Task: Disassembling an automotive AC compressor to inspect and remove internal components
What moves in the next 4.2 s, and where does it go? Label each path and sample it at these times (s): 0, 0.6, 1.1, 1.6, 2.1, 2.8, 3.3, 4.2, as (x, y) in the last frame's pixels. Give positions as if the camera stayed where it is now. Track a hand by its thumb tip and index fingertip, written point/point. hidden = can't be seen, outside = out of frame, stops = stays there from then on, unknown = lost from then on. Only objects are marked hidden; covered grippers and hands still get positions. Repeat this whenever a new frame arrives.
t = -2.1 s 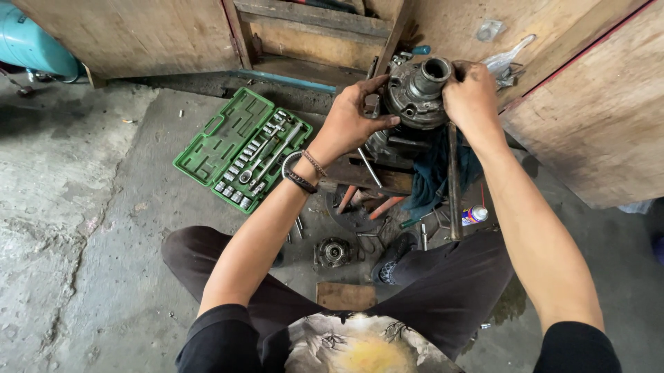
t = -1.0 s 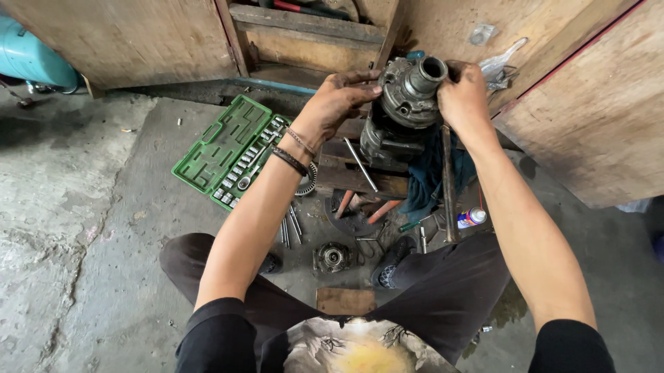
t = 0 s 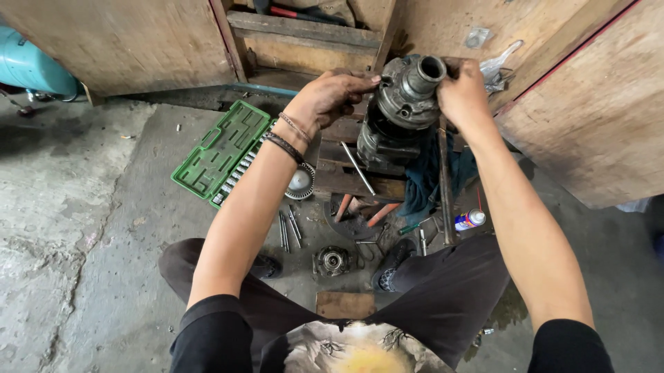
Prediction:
round metal compressor front cover with tubular nose: (413, 90) (440, 59) (449, 45) (422, 58) (410, 72) (407, 83) stops
left hand: (375, 80)/(380, 83) (396, 43)/(397, 60) (408, 25)/(410, 41) (379, 41)/(377, 55) (368, 63)/(370, 69) (369, 69)/(372, 77) (369, 75)/(363, 89) (372, 76)/(368, 88)
right hand: (438, 75)/(443, 67) (456, 50)/(449, 53) (460, 43)/(436, 55) (445, 46)/(434, 42) (445, 67)/(436, 66) (441, 75)/(435, 83) (437, 82)/(433, 90) (437, 70)/(436, 89)

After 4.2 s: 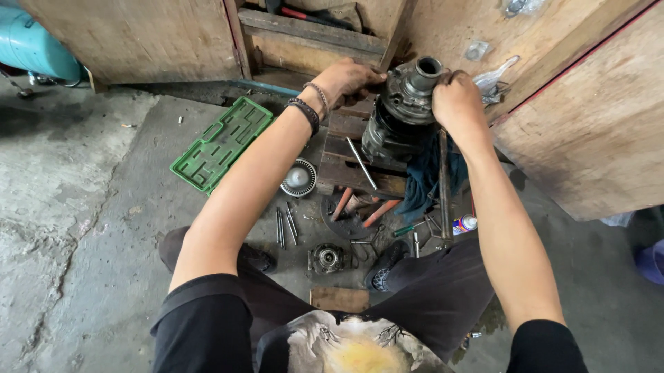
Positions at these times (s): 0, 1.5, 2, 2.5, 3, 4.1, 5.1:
left hand: (384, 76)/(380, 88) (381, 85)/(380, 90) (379, 85)/(381, 89) (378, 90)/(377, 94) stops
right hand: (447, 74)/(444, 92) (440, 84)/(434, 93) (434, 87)/(423, 89) (437, 91)/(426, 89) (435, 91)/(426, 92) (437, 91)/(436, 105) (432, 99)/(431, 106)

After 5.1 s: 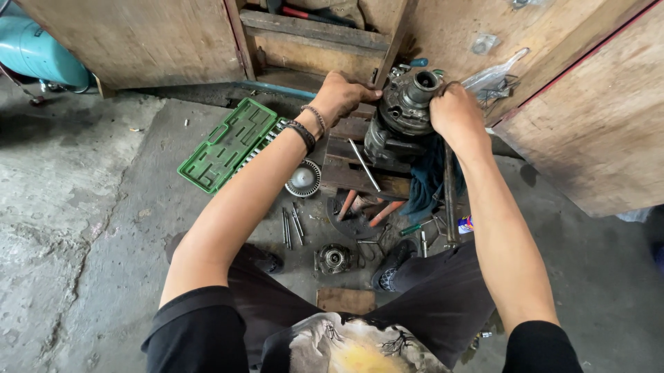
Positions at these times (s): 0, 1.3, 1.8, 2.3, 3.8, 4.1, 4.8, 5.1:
left hand: (379, 91)/(373, 90) (380, 92)/(366, 89) (380, 93)/(368, 90) (378, 101)/(370, 94) (377, 113)/(373, 99) (380, 113)/(373, 100) (370, 116)/(375, 105) (371, 115)/(374, 103)
right hand: (437, 99)/(436, 107) (439, 90)/(443, 97) (429, 91)/(434, 101) (426, 96)/(432, 104) (444, 91)/(445, 103) (447, 109)/(449, 107) (438, 108)/(443, 106) (435, 107)/(439, 106)

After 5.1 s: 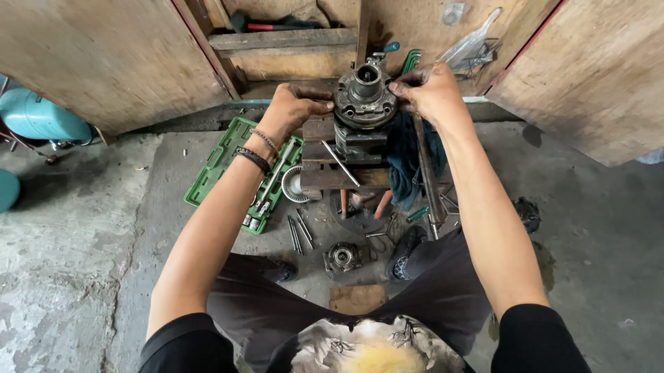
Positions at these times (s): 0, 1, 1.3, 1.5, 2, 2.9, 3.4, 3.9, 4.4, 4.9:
round metal compressor front cover with tubular nose: (365, 95) (371, 96) (373, 95) (371, 101) (367, 104) (365, 99) (376, 106) stops
hammer with worn wooden handle: (426, 166) (426, 166) (426, 166) (426, 166) (426, 166) (426, 166) (426, 166) (466, 143) (449, 126) (451, 127)
left hand: (328, 109)/(330, 96) (355, 120)/(361, 63) (379, 124)/(370, 73) (379, 130)/(375, 82) (374, 138)/(370, 84) (352, 100)/(354, 64) (382, 115)/(370, 61) (385, 124)/(374, 82) stops
right hand: (391, 88)/(396, 85) (396, 92)/(392, 75) (396, 88)/(383, 70) (393, 95)/(380, 75) (388, 97)/(382, 76) (410, 73)/(416, 109) (418, 171)/(449, 158) (460, 140)/(465, 140) (468, 150)/(464, 136) (463, 147)/(474, 149)

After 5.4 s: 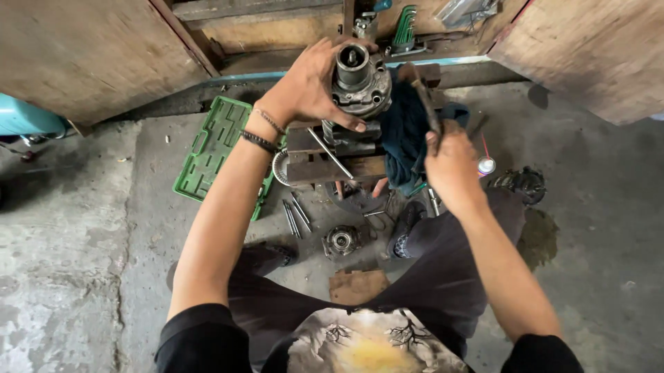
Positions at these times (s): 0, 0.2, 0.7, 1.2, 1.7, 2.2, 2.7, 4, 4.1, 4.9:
round metal compressor front cover with tubular nose: (358, 81) (357, 80) (351, 75) (348, 79) (360, 79) (401, 66) (417, 58) (429, 63) (428, 64) (375, 71)
cylindrical metal compressor body: (354, 131) (354, 131) (354, 131) (345, 124) (345, 122) (365, 101) (364, 100) (372, 104) (369, 104) (341, 111)
hammer with worn wooden handle: (433, 126) (415, 126) (416, 132) (424, 161) stops
left hand: (360, 127)/(371, 46) (360, 124)/(369, 50) (349, 73)/(348, 25) (330, 117)/(312, 74) (350, 121)/(324, 80) (386, 109)/(350, 64) (386, 150)/(337, 73) (385, 164)/(352, 78) (380, 159)/(355, 75) (317, 34)/(324, 5)
right hand: (433, 136)/(442, 132) (413, 155)/(424, 127) (407, 121)/(419, 94) (355, 111)/(377, 36) (337, 82)/(350, 56) (402, 56)/(417, 39) (416, 50)/(442, 31) (407, 39)/(448, 27) (407, 45)/(437, 30) (359, 69)/(410, 43)

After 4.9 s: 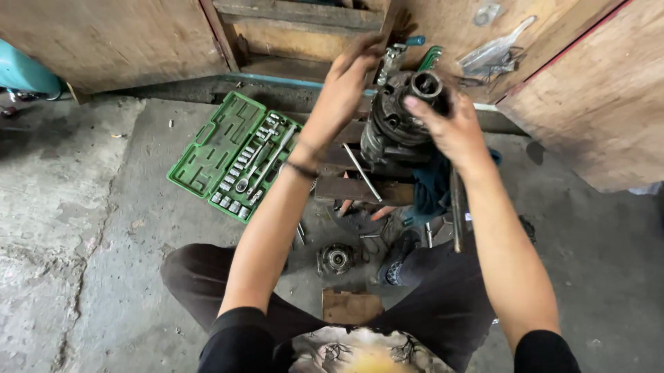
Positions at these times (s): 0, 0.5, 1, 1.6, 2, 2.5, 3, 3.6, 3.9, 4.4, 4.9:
cylindrical metal compressor body: (393, 140) (400, 152) stops
hammer with worn wooden handle: (458, 197) (458, 197) (458, 197) (450, 170) (475, 164) (523, 152) (516, 142) (492, 135) (498, 132) (452, 160) (454, 202)
left hand: (372, 61)/(384, 36) (404, 66)/(400, 70) (396, 71)/(392, 70) (424, 121)/(413, 72) (414, 97)/(401, 73) (397, 77)/(401, 83) (398, 79)/(402, 84) (405, 81)/(410, 80) (408, 94)/(409, 74) (398, 149)/(427, 65) (400, 139)/(407, 70)
right hand: (408, 102)/(451, 85) (456, 38)/(458, 34) (446, 54)/(448, 55) (440, 179)/(463, 165) (462, 163)/(468, 153) (511, 156)/(506, 172) (494, 150)/(517, 166) (482, 145)/(504, 155) (480, 136)/(498, 140) (445, 164)/(452, 167) (400, 172)/(442, 99)

